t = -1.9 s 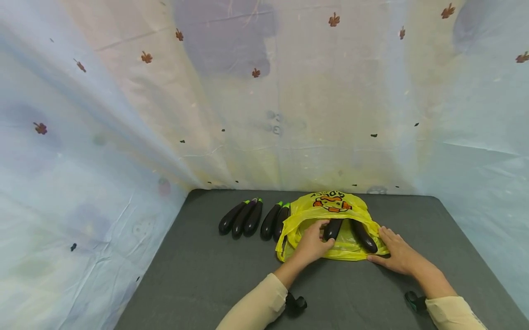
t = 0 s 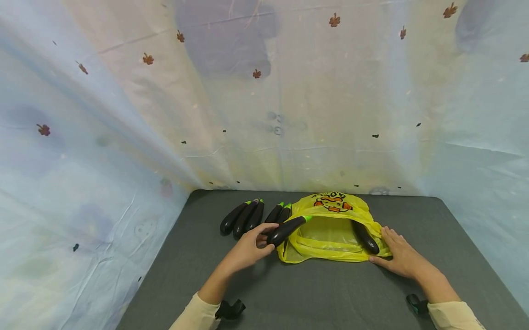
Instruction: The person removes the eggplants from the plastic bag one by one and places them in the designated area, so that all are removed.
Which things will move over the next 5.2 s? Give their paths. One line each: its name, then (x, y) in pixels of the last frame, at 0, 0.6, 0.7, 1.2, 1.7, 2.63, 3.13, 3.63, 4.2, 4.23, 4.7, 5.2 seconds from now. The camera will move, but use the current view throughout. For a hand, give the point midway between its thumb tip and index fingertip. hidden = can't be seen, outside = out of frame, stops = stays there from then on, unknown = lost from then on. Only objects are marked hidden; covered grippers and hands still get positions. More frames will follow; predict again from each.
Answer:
dark eggplant with green stem: (288, 229) (264, 218) (261, 217) (242, 213) (229, 210) (220, 212) (220, 213) stops
left hand: (274, 237) (251, 227) (247, 226) (229, 222) (217, 219) (209, 219) (210, 220) (211, 222) (209, 220) (209, 219) (223, 215) (257, 218)

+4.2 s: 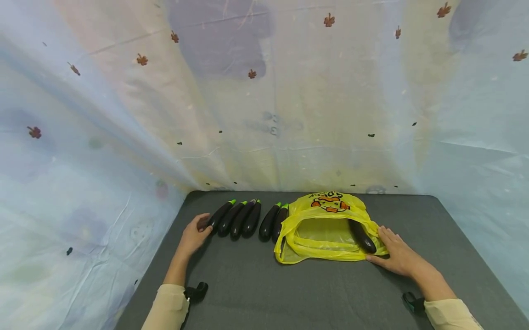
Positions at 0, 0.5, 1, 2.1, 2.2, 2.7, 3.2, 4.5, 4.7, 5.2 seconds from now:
left hand: (206, 221) (220, 216) (254, 219) (322, 237) (326, 238) (340, 241) (350, 241) (367, 245) (365, 244) (362, 245)

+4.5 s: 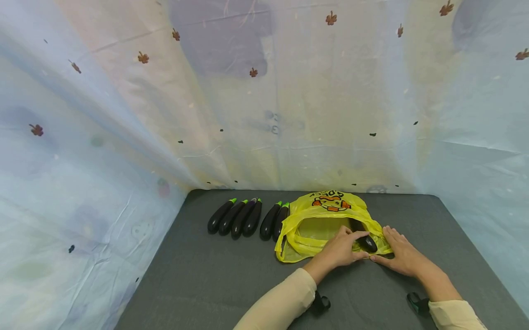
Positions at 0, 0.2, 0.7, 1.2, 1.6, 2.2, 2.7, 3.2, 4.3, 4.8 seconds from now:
slender purple eggplant with pale stem: (362, 235) (361, 234) (357, 234) (355, 233) (350, 231) (342, 228) (334, 232) (325, 236) (288, 224) (266, 216)
left hand: (368, 244) (366, 243) (363, 244) (358, 241) (349, 237) (340, 234) (323, 236) (312, 238) (270, 227) (248, 219)

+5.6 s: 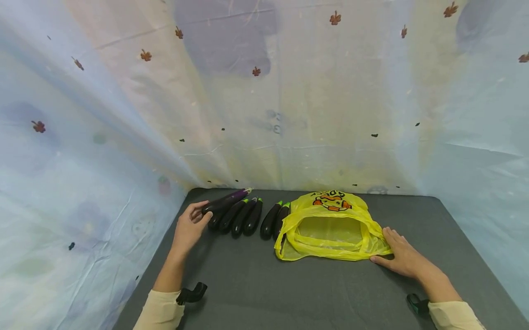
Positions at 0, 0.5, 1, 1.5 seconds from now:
slender purple eggplant with pale stem: (222, 202) (210, 203) (206, 205) hidden
left hand: (206, 208) (193, 209) (189, 212) unknown

